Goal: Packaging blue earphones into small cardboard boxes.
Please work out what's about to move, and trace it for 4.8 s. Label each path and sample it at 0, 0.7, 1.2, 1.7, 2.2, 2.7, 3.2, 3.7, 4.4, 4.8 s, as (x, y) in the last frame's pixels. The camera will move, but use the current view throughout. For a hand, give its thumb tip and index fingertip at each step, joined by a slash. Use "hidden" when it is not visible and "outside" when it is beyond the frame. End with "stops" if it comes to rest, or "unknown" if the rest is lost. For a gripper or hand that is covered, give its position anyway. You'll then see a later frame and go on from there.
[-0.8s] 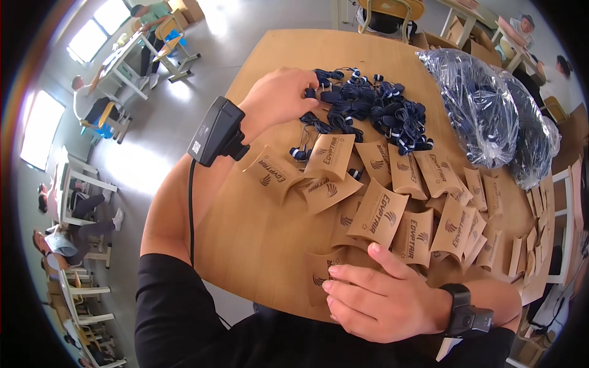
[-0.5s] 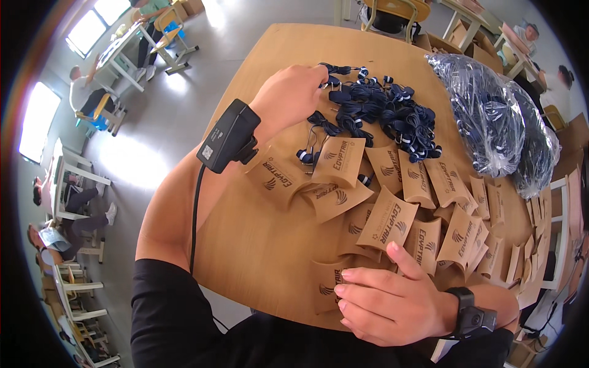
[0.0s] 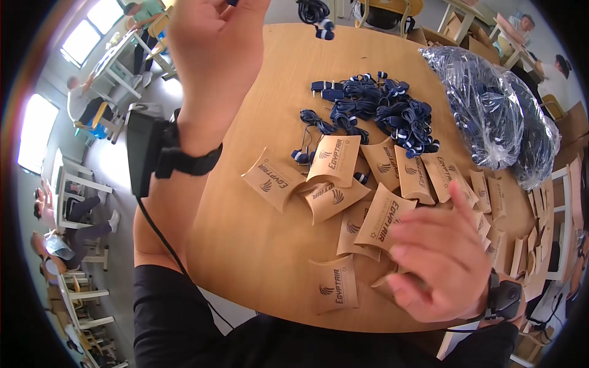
blue earphones with two-pin plug: (312, 12) (430, 225) (440, 205) (418, 216) (387, 233) (385, 236) (418, 233) (425, 246) stops
left hand: outside (421, 218)/(447, 168) (415, 232)/(440, 177) (410, 223)/(427, 165) (400, 239)/(396, 193) (385, 235)/(399, 207) (394, 248)/(413, 218) (394, 259)/(416, 243) (389, 264)/(398, 258) (407, 258)/(442, 252)
right hand: (394, 274)/(401, 256) (434, 232)/(462, 174) (452, 217)/(489, 153) (429, 231)/(429, 204) (406, 241)/(421, 233) (408, 242)/(416, 227) (419, 248)/(441, 205) (427, 239)/(466, 187) (427, 235)/(463, 187) (441, 231)/(485, 182)

